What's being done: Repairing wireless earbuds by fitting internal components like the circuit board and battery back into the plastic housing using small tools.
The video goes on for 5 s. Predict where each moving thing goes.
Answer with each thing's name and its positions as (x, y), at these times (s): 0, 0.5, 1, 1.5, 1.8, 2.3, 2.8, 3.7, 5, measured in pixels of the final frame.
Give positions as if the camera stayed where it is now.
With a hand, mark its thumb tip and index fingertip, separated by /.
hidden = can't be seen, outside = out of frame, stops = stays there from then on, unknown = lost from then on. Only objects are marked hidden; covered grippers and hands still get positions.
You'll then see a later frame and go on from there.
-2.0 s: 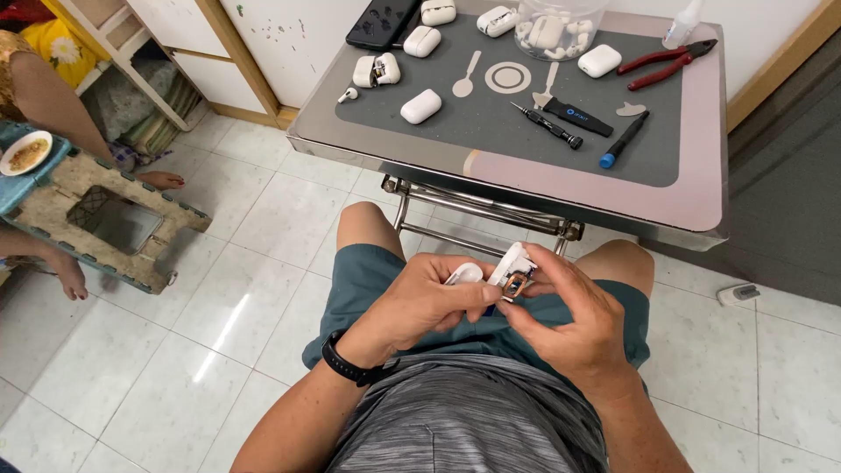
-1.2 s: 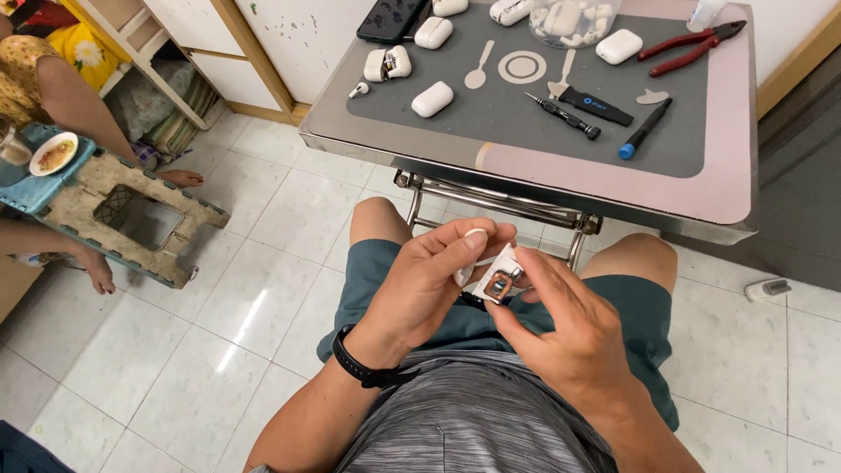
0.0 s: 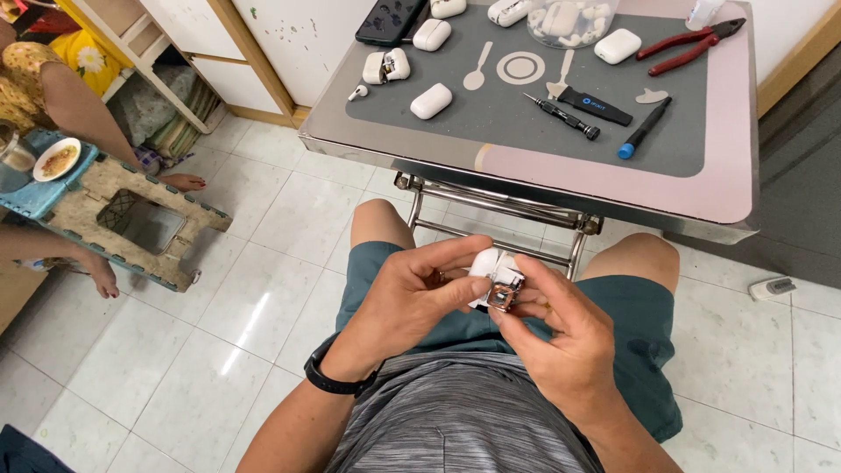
white earbud case lid: (482, 269) (489, 264) (497, 260) (496, 271) (505, 279) (501, 263) (490, 256) (375, 174) (432, 113)
case inner assembly with copper coil: (505, 284) (509, 281) (523, 277) (521, 287) (528, 294) (524, 274) (511, 262) (388, 178) (447, 115)
white earbud case outer shell: (431, 101) (431, 101) (431, 101) (431, 101) (431, 101) (431, 101) (431, 101) (431, 101) (498, 110)
left hand: (483, 285)/(493, 243) (491, 278)/(496, 236) (508, 275)/(508, 239) (498, 286)/(506, 250) (503, 297)/(510, 252) (497, 286)/(506, 235) (494, 281)/(499, 232) (378, 178)/(383, 163) (436, 120)/(435, 100)
right hand: (494, 315)/(523, 262) (498, 313)/(525, 257) (513, 307)/(543, 253) (514, 317)/(540, 262) (516, 324)/(545, 266) (527, 300)/(538, 252) (511, 284)/(515, 254) (426, 117)/(470, 75) (506, 150)/(503, 87)

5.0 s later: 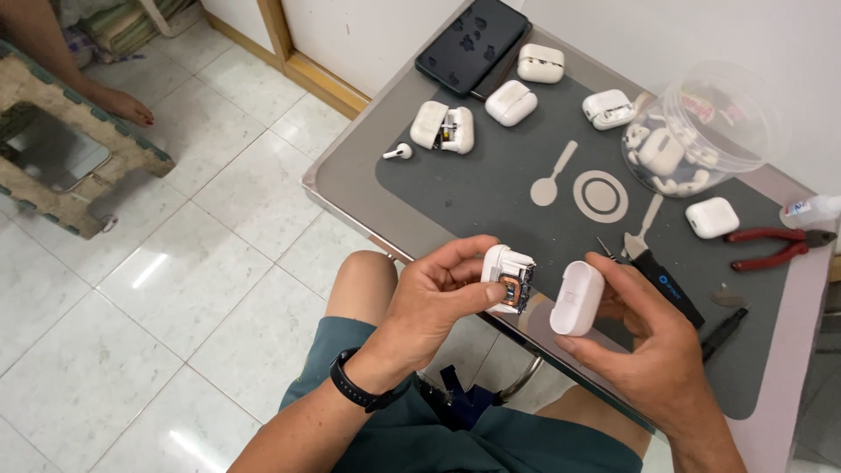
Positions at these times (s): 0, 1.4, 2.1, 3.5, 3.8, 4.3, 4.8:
white earbud case lid: (494, 267) (668, 383) (657, 431) (624, 311) (609, 322) (636, 331) (628, 381)
case inner assembly with copper coil: (514, 281) (704, 427) hidden hidden hidden hidden hidden
white earbud case outer shell: (577, 298) (716, 431) (723, 432) (643, 334) (622, 352) (654, 366) (643, 417)
left hand: (499, 289)/(500, 243) (645, 465)/(688, 452) (659, 426)/(732, 431) (632, 359)/(654, 283) (612, 388)/(650, 320) (642, 399)/(675, 328) (601, 439)/(669, 396)
right hand: (563, 339)/(588, 259) outside/(681, 335) (669, 470)/(664, 324) (665, 309)/(582, 351) (641, 307)/(574, 338) (644, 363)/(607, 312) (639, 393)/(567, 397)

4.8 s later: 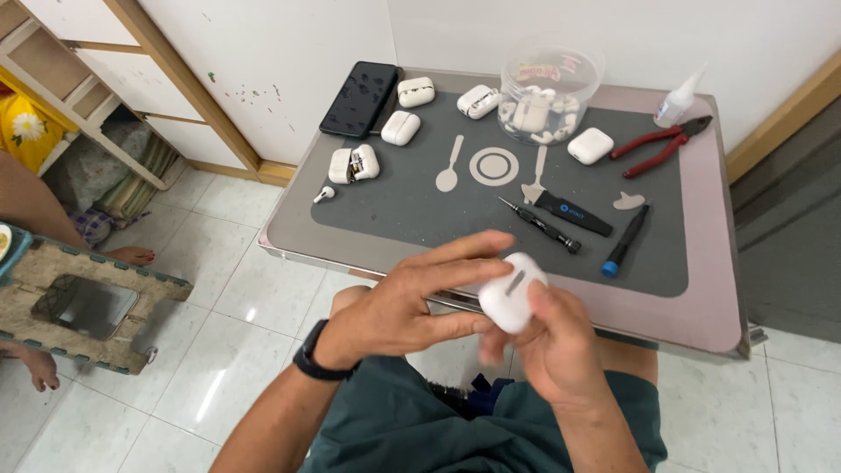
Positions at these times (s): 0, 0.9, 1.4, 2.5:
white earbud case lid: (506, 279) outside outside outside
white earbud case outer shell: (515, 297) outside (556, 471) outside
left hand: (486, 324)/(508, 268) outside/(541, 446) outside outside
right hand: (531, 289)/(491, 319) outside/(518, 458) outside/(535, 438) outside/(574, 470)

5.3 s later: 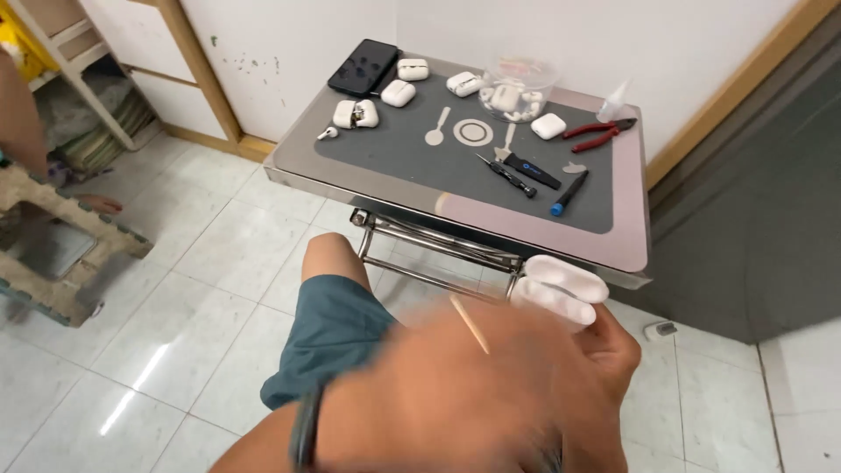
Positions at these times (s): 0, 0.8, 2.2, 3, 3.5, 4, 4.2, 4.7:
white earbud case lid: (568, 276) (513, 292) (485, 247) hidden hidden hidden hidden hidden
white earbud case outer shell: (552, 309) (513, 306) (480, 272) (494, 58) (514, 81) (530, 98) stops
left hand: outside (505, 305)/(515, 271) (483, 251)/(483, 235) (487, 59)/(486, 32) (542, 53)/(537, 60) (359, 127)/(376, 98) (364, 131)/(371, 111) (364, 120)/(385, 116)
right hand: (530, 309)/(542, 277) (499, 319)/(499, 306) (483, 268)/(473, 264) (521, 210)/(514, 211) unknown

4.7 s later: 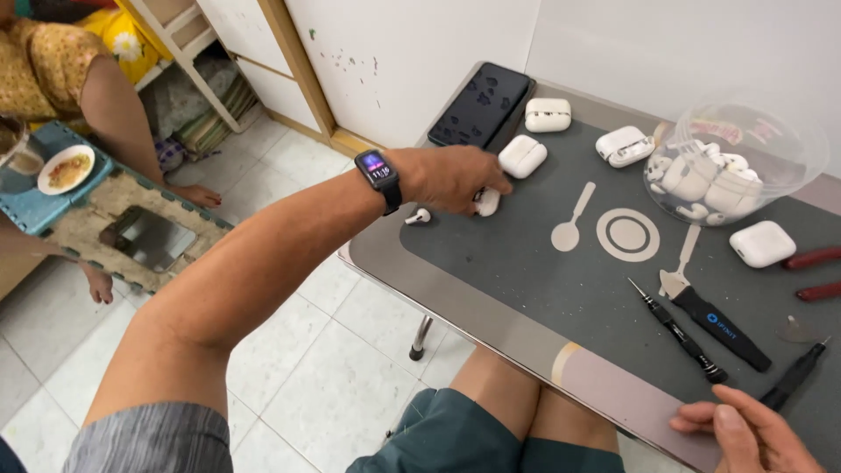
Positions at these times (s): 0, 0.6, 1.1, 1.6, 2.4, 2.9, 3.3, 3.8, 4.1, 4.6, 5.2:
worn white earbud case outer shell: hidden hidden (604, 320) (590, 311) (548, 299) (525, 292) (512, 281) (496, 267) stops
case inner assembly with green circuit board: (480, 200) (620, 321) (631, 321) (643, 319) (688, 324) (696, 318) (696, 323) (689, 334) (643, 337) (639, 344) (637, 345)
white earbud case lid: (490, 201) (639, 325) (652, 314) (662, 318) (679, 324) (688, 326) (684, 332) (669, 330) (631, 331) (640, 325) (644, 320)
left hand: (473, 209)/(503, 203) (615, 352)/(650, 302) (604, 344)/(624, 286) (593, 345)/(631, 287) (606, 322)/(603, 314) (543, 309)/(580, 270) (522, 287)/(556, 257) (671, 356)/(682, 325) (618, 335)/(646, 310) (639, 344)/(641, 295) (629, 318)/(634, 300)
right hand: (716, 410)/(715, 388) (700, 405)/(684, 397) (660, 359)/(650, 319) (663, 337)/(655, 304) (699, 345)/(721, 302) (716, 346)/(732, 301) (717, 345)/(743, 294) (690, 353)/(693, 326) (641, 350)/(656, 325) (652, 352)/(682, 311) (665, 358)/(663, 321)

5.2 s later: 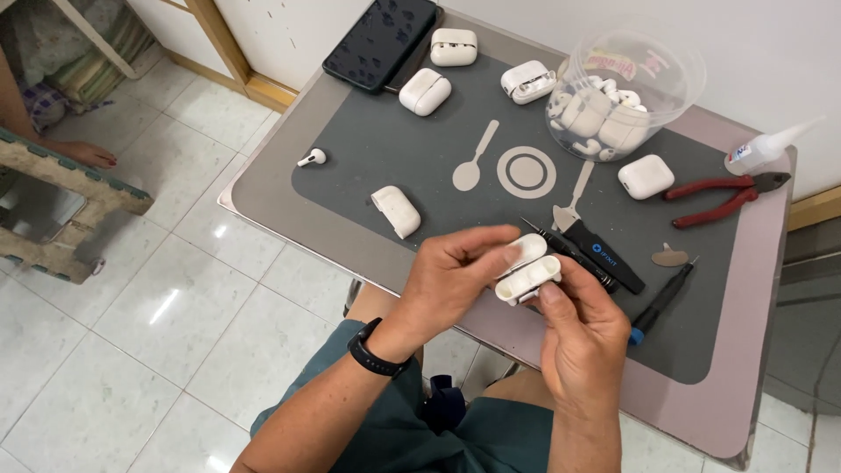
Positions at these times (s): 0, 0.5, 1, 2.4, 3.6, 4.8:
case inner assembly with green circuit board: (528, 280) (551, 269) (549, 270) (534, 264) (525, 282) (529, 284)
white earbud case lid: (524, 251) (503, 235) (356, 171) stops
black precision screwdriver: (577, 259) (577, 259) (577, 259) (577, 259) (577, 259) (642, 288)
left hand: (514, 252)/(521, 235) (489, 236)/(498, 219) (319, 148)/(330, 137) (527, 290)/(539, 233) (524, 291)/(534, 272) (524, 288)/(530, 271)
right hand: (548, 289)/(550, 255) (569, 282)/(578, 254) (568, 282)/(576, 255) (552, 268)/(562, 240) (623, 311)/(643, 297) (650, 294)/(639, 286)

